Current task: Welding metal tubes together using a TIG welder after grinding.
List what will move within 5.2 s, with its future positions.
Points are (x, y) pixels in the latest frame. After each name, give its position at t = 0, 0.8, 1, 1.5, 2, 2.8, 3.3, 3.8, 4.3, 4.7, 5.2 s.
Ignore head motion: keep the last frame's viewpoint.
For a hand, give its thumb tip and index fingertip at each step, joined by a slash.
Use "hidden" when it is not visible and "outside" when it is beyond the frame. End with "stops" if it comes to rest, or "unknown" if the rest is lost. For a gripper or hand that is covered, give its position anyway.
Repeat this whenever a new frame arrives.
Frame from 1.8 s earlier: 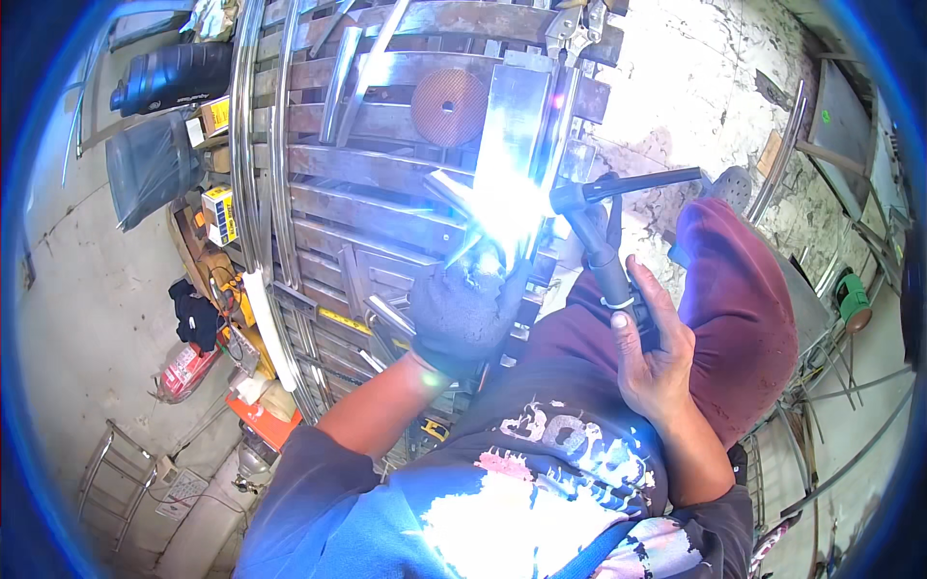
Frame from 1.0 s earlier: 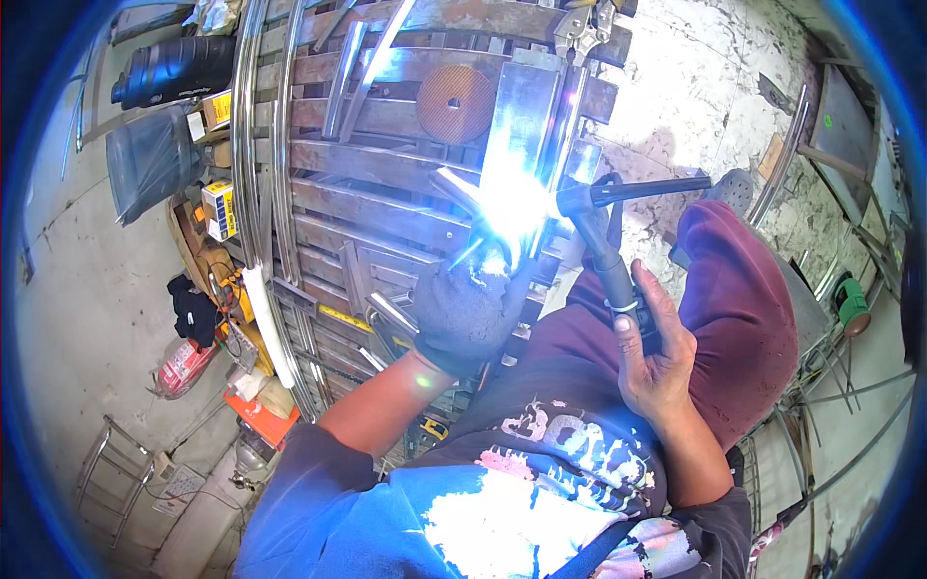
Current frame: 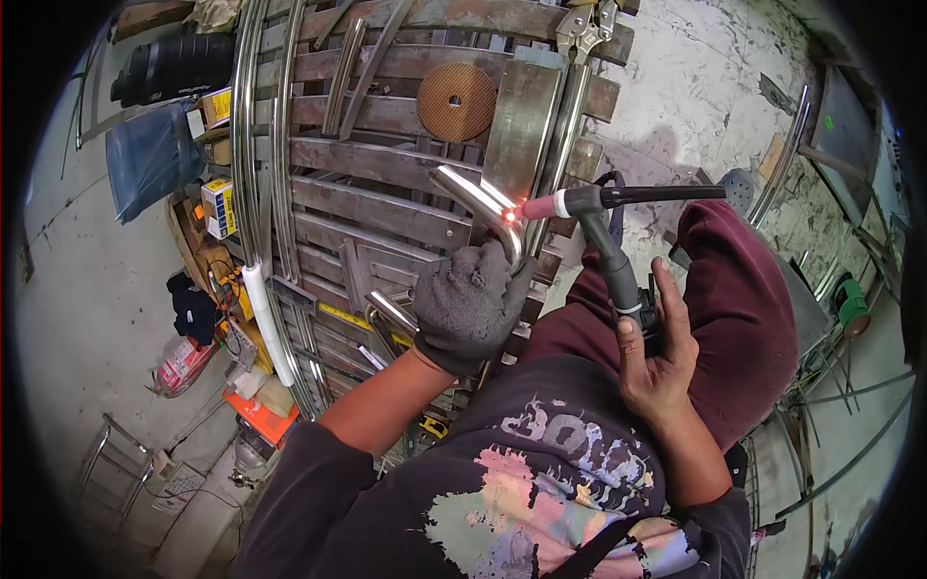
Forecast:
TIG welding torch with pink nozzle: (611, 256) (611, 258) (605, 258) (607, 259) (604, 259) (602, 267) (600, 268) (601, 271) (594, 274) (690, 230) (846, 292)
U-shaped stainless steel tube: (508, 249) (508, 250) (508, 249) (510, 249) (510, 247) (510, 248) (511, 249) (512, 247) (513, 246) (509, 245) (487, 230)
left hand: (525, 267)/(500, 256) (528, 266)/(501, 255) (528, 265)/(500, 256) (523, 267)/(494, 257) (530, 269)/(499, 255) (530, 266)/(499, 257) (524, 278)/(499, 256) (530, 265)/(500, 255) (522, 291)/(504, 264) (529, 264)/(499, 255) (514, 238)/(485, 233)
right hand: (627, 317)/(658, 263) (626, 319)/(659, 266) (622, 321)/(654, 268) (621, 322)/(642, 273) (621, 323)/(651, 273) (621, 326)/(652, 278) (616, 335)/(639, 284) (618, 336)/(649, 288) (614, 336)/(635, 290) (690, 295)/(759, 256) (816, 324)/(850, 306)

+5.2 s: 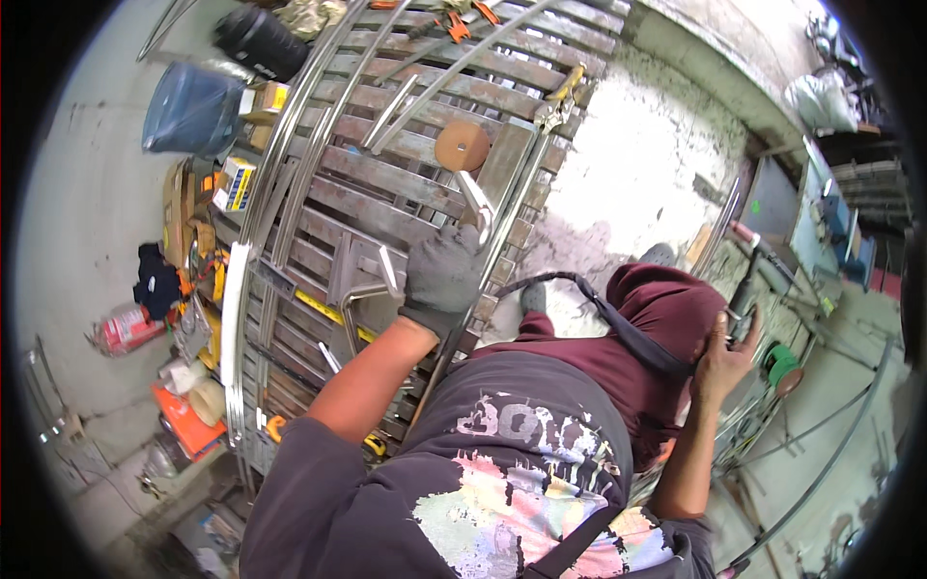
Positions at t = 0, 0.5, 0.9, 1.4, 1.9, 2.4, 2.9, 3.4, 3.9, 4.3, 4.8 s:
TIG welding torch with pink nozzle: (746, 287) (743, 270) (742, 271) (726, 267) (730, 258) (729, 263) (731, 261) (730, 262) (729, 272) (704, 353) (691, 376)
U-shaped stainless steel tube: (466, 239) (386, 298) (386, 320) (385, 301) (389, 296) (402, 321) (406, 364) (421, 393) (425, 385) (391, 347) (398, 352)
left hand: (485, 248)/(465, 241) (416, 300)/(399, 287) (421, 328)/(430, 318) (423, 314)/(424, 311) (422, 307)/(426, 295) (442, 331)/(425, 306) (435, 380)/(445, 335) (406, 376)/(443, 361) (419, 381)/(441, 342) (399, 346)/(403, 310) (400, 352)/(406, 324)
right hand: (723, 313)/(754, 301) (726, 293)/(736, 283) (727, 295)/(732, 288) (707, 289)/(719, 277) (711, 280)/(725, 269) (713, 280)/(722, 272) (714, 281)/(722, 274) (716, 282)/(723, 279) (717, 292)/(716, 293) (704, 406)/(677, 326) (696, 427)/(655, 348)

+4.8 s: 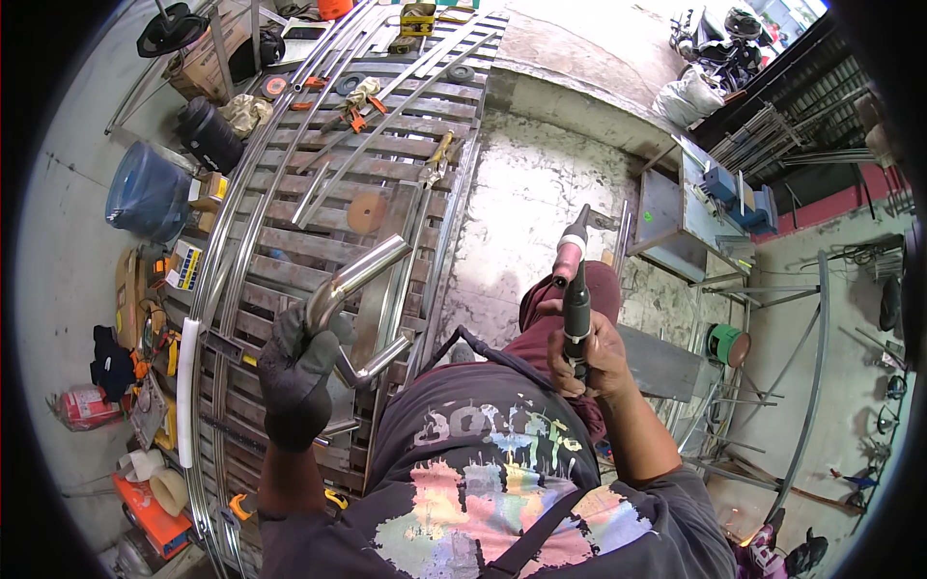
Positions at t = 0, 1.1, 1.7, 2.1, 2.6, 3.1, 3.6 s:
TIG welding torch with pink nozzle: (577, 307) (550, 275) (528, 289) (490, 285) (439, 292) (433, 273) (431, 276)
U-shaped stainless steel tube: (327, 336) (341, 287) (335, 292) (347, 257) (345, 263) (344, 254) (342, 255)
left hand: (329, 332)/(331, 315) (347, 288)/(336, 270) (331, 272)/(335, 274) (374, 248)/(378, 244) (364, 238)/(358, 220) (365, 234)/(367, 230) (356, 224)/(363, 233)
right hand: (598, 339)/(541, 305) (558, 322)/(572, 274) (542, 333)/(555, 281) (510, 328)/(515, 275) (465, 324)/(454, 275) (462, 305)/(448, 255) (459, 309)/(445, 262)

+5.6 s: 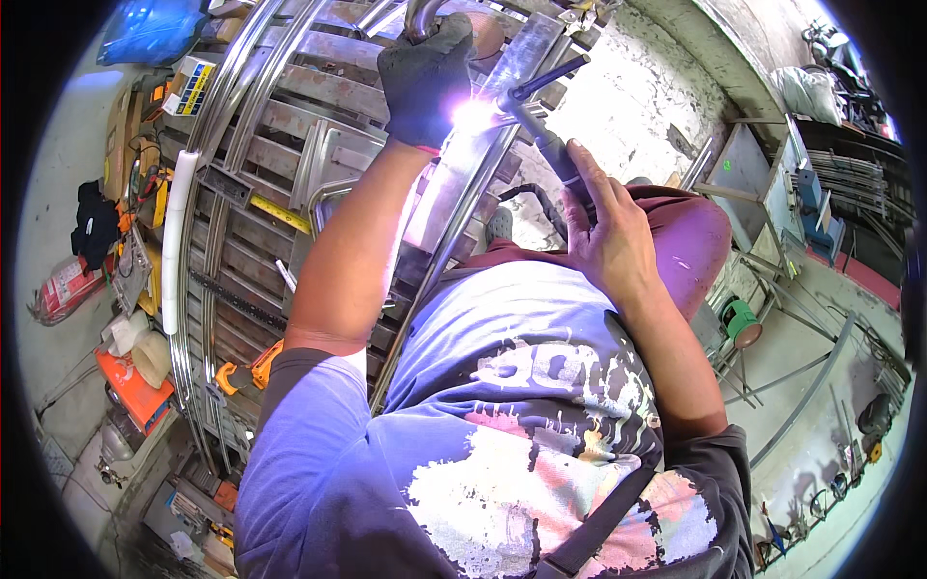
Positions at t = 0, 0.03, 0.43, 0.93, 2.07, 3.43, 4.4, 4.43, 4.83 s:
left hand: (465, 46)/(469, 41) (465, 46)/(468, 42) (453, 51)/(461, 30) (457, 42)/(462, 30) (454, 28)/(454, 30) (451, 19)/(451, 36) (434, 41)/(436, 33) (426, 47)/(424, 42) (445, 24)/(445, 30)
right hand: (572, 202)/(575, 143) (573, 203)/(576, 143) (575, 201)/(588, 138) (571, 203)/(578, 143) (569, 203)/(575, 145) (571, 199)/(595, 137) (565, 205)/(571, 146) (561, 206)/(567, 146) (571, 201)/(589, 142)

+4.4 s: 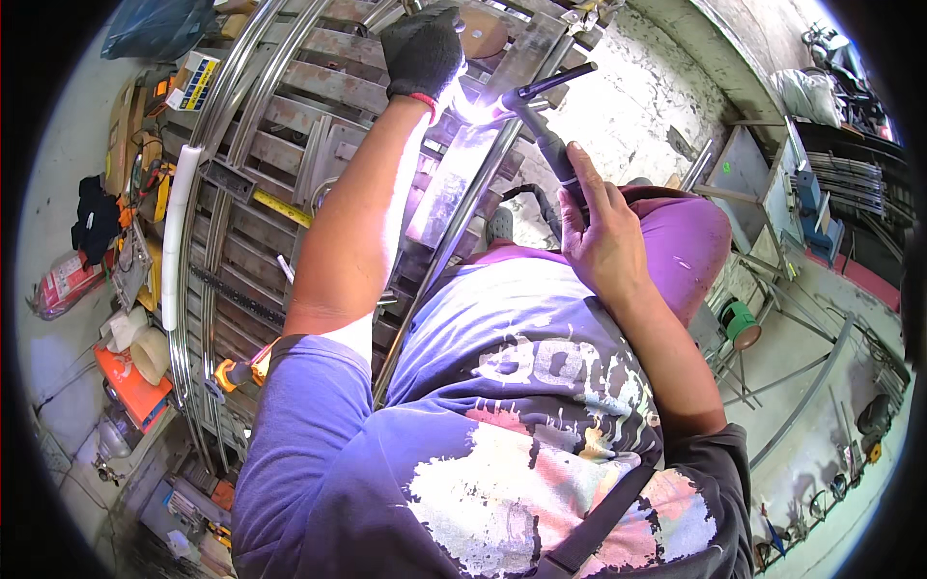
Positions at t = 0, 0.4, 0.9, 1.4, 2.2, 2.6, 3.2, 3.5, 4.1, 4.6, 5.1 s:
TIG welding torch with pink nozzle: (552, 148) (565, 144) (555, 145) (577, 146) (548, 146) (617, 136) (739, 221) (730, 216) (727, 211) (725, 207) (725, 200)
U-shaped stainless steel tube: (439, 56) (449, 53) (442, 56) (465, 52) (435, 59) (444, 60) (359, 53) (357, 32) (333, 30) (361, 23) (405, 43)
left hand: (437, 45)/(436, 40) (457, 23)/(458, 28) (450, 28)/(448, 37) (465, 19)/(466, 35) (441, 25)/(440, 34) (455, 23)/(456, 28) (324, 19)/(317, 43) outside/(307, 21) (252, 7)/(283, 19) outside outside
right hand: (567, 202)/(574, 144) (577, 198)/(596, 141) (571, 200)/(585, 142) (578, 199)/(602, 143) (566, 204)/(573, 147) (619, 189)/(672, 144) (727, 234)/(745, 236) (719, 228)/(735, 231) (716, 223)/(729, 225) (716, 218)/(727, 220) (712, 214)/(727, 215)

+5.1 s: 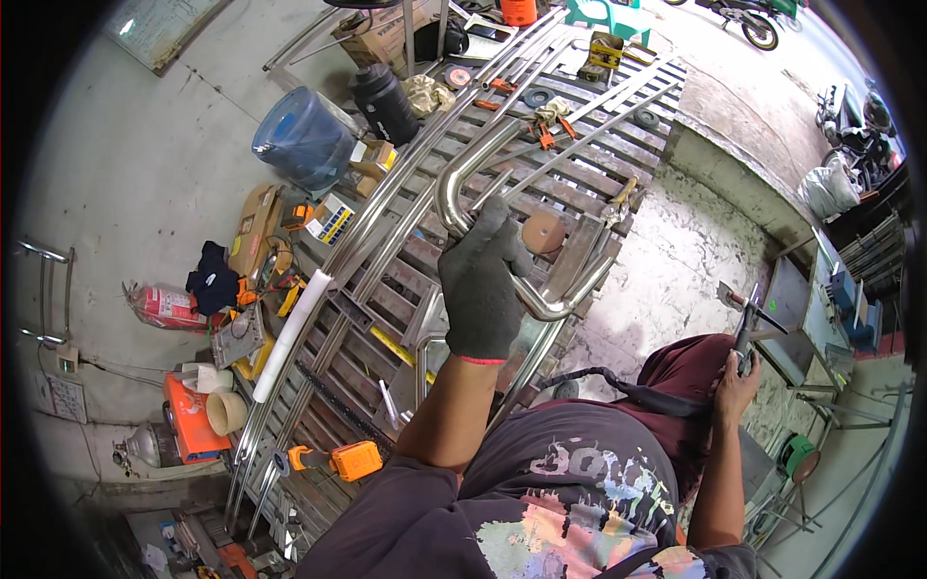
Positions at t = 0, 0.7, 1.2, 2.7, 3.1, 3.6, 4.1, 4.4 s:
U-shaped stainless steel tube: (490, 259) (512, 264) (522, 266) (481, 306) (472, 300) (490, 322) (497, 325) (498, 314)
left hand: (501, 215)/(517, 214) (531, 228)/(532, 231) (544, 236)/(537, 242) (512, 304)/(507, 287) (496, 282)/(487, 277) (513, 303)/(509, 296) (513, 303)/(513, 309) (498, 280)/(504, 284)

